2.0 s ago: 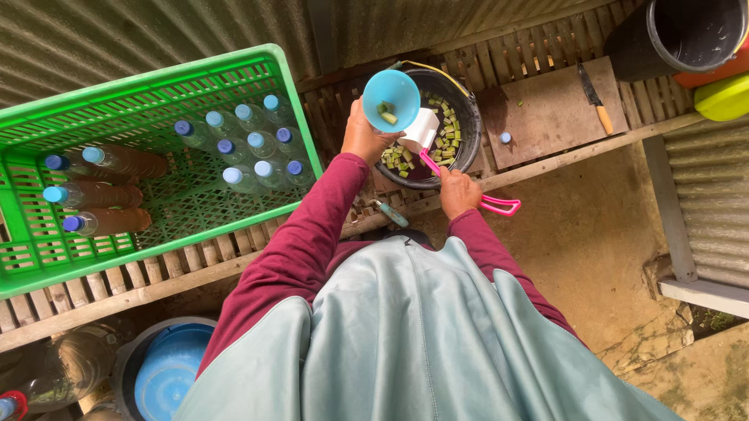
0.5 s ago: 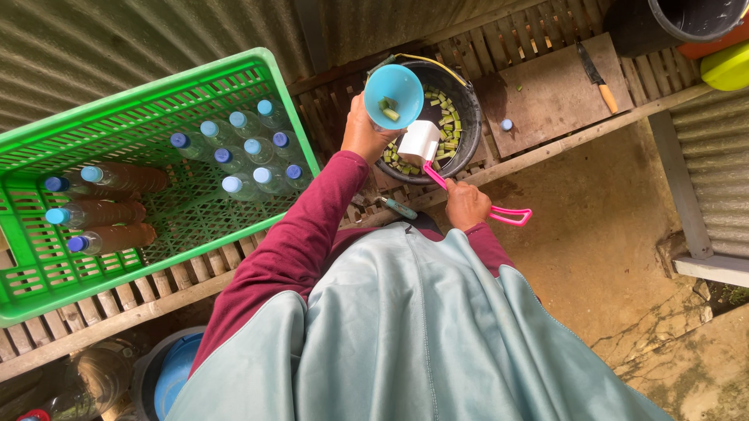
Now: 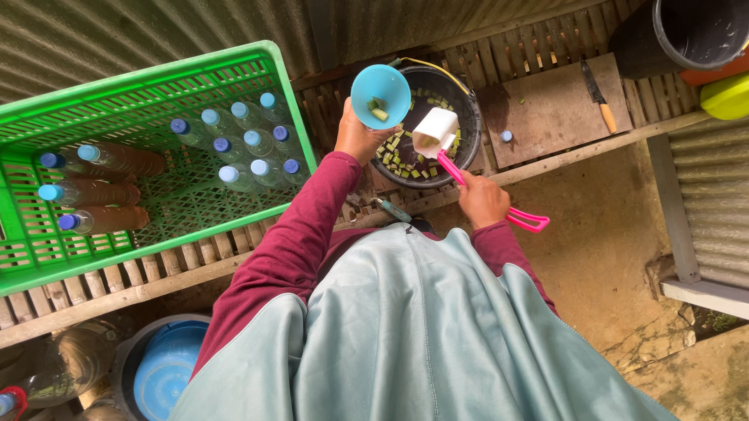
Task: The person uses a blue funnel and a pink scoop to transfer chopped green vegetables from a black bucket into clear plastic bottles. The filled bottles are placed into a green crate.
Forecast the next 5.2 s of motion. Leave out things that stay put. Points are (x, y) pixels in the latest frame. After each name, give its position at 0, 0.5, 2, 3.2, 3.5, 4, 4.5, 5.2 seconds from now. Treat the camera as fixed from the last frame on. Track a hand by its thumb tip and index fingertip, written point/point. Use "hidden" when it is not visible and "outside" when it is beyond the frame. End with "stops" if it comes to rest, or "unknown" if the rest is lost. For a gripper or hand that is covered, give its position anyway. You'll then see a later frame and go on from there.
blue plastic funnel: (380, 97) (386, 90) (401, 86) (388, 88) (387, 88) (389, 88) (395, 85) (400, 85)
white scoop with pink handle: (445, 159) (491, 100) (446, 85) (450, 135) (450, 141) (465, 125) (473, 83) (448, 86)
left hand: (400, 130)/(380, 95) (404, 127)/(385, 93) (413, 125)/(392, 81) (407, 126)/(385, 92) (407, 126)/(385, 91) (407, 127)/(387, 92) (409, 124)/(389, 86) (413, 127)/(389, 80)
right hand: (461, 186)/(461, 174) (521, 148)/(532, 125) (477, 140)/(484, 112) (462, 162)/(465, 152) (461, 167)/(464, 159) (483, 157)/(486, 147) (509, 140)/(515, 113) (483, 140)/(488, 115)

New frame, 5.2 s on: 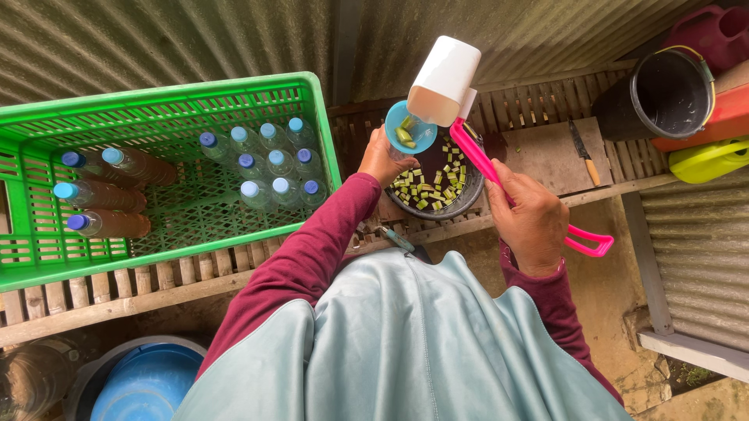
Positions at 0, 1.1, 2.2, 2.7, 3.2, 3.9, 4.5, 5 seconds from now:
white scoop with pink handle: (460, 132) (448, 175) (480, 129) (450, 138) (478, 125) (450, 177) (481, 142) (458, 136)
right hand: (488, 181)/(493, 160) (463, 203)/(462, 194) (507, 185)/(514, 158) (480, 187)/(483, 165) (496, 174)/(502, 153) (459, 198)/(462, 194) (505, 182)/(508, 167) (493, 185)/(495, 161)

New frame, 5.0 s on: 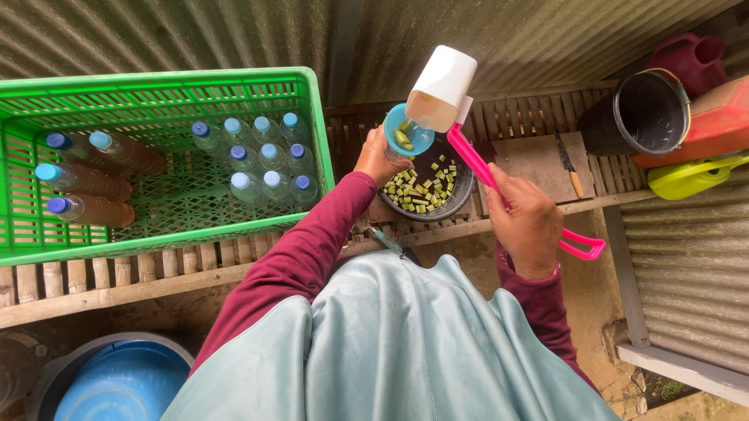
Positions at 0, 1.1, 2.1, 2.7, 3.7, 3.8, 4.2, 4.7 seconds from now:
white scoop with pink handle: (456, 138) (464, 166) (451, 170) (483, 134) (485, 142) (477, 153) (448, 181) (438, 186)
right hand: (489, 187)/(491, 164) (481, 199)/(483, 186) (462, 195)/(462, 186) (513, 188)/(519, 163) (503, 184)/(508, 167) (494, 188)/(499, 178) (456, 201)/(459, 198) (450, 205)/(448, 201)

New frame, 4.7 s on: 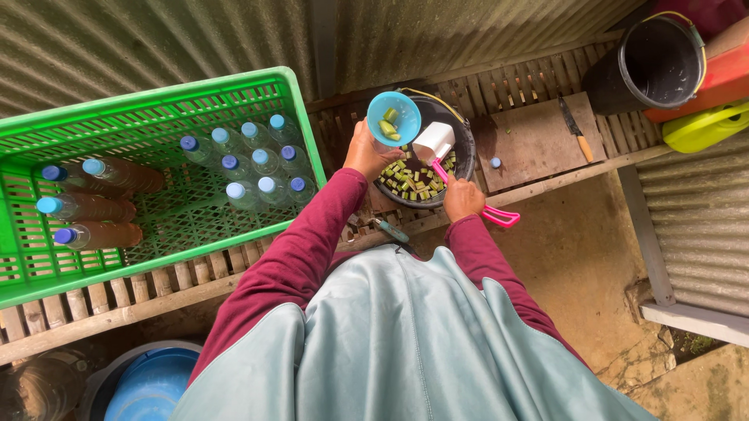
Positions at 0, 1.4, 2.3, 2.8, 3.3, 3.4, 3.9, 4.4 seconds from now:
blue plastic funnel: (393, 118) (386, 124) (373, 126) (372, 126) (382, 123) (382, 121) (395, 119) (398, 117)
white scoop with pink handle: (439, 167) (445, 120) (431, 160) (427, 162) (469, 130) (472, 120) (452, 120) (459, 111)
clear plastic bottle: (385, 149) (380, 152) (372, 157) (371, 157) (377, 153) (377, 151) (386, 146) (388, 146)
left hand: (404, 157)/(383, 113) (396, 160)/(376, 118) (390, 161)/(370, 126) (389, 160)/(365, 124) (395, 161)/(379, 127) (395, 160)/(380, 126) (401, 156)/(385, 115) (403, 158)/(385, 107)
right hand: (453, 185)/(451, 181) (488, 161)/(486, 138) (450, 177)/(447, 172) (447, 181)/(443, 173) (500, 162)/(499, 146) (507, 158)/(509, 139) (494, 164)/(493, 141) (493, 160)/(497, 138)

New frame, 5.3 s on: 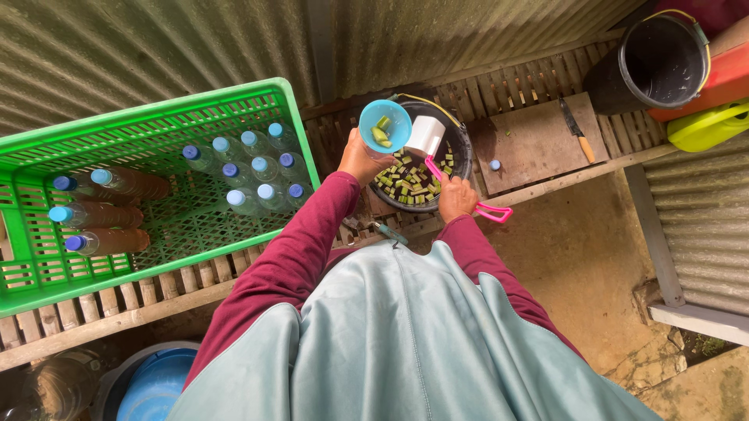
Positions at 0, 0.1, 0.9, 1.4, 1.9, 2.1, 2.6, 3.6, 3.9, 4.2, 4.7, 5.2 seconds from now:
blue plastic funnel: (385, 126) (384, 127) (396, 126) (390, 130) (377, 132) (380, 133) (376, 139) (420, 117) (435, 137) (420, 169) (442, 110) (388, 128)
white scoop with pink handle: (433, 166) (431, 168) (445, 135) (453, 139) (419, 168) (411, 175) (401, 181) (408, 184) stops
right hand: (447, 183)/(444, 177) (447, 187)/(443, 182) (489, 182)/(485, 155) (471, 171)/(475, 154) (432, 191)/(430, 183) (421, 194)/(421, 187) (409, 195)/(409, 191) (432, 132)/(441, 113) (454, 133)/(454, 129) (430, 168)/(435, 162) (452, 130)/(453, 120) (407, 158)/(388, 142)

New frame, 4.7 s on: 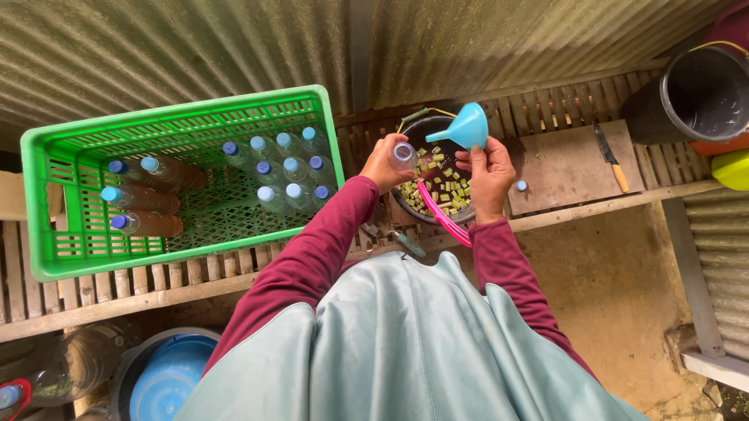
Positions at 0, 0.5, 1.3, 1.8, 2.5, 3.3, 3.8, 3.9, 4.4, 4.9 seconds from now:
blue plastic funnel: (466, 127) (411, 142) (408, 144) (405, 143) (415, 143) stops
white scoop with pink handle: (427, 199) (427, 199) (426, 192) (440, 195) (473, 183) (442, 185) (440, 200) (441, 199) (444, 197) (461, 186)
clear plastic bottle: (401, 157) (397, 164) (399, 172) (398, 171) (403, 169) stops
right hand: (474, 148)/(476, 139) (427, 172)/(410, 155) (435, 206)/(435, 199) (455, 217)/(460, 212) (497, 217)/(493, 204) (458, 211)/(458, 205) (461, 227)/(459, 219) (460, 228)/(460, 220) (460, 227)/(461, 216) (473, 219)/(481, 207)

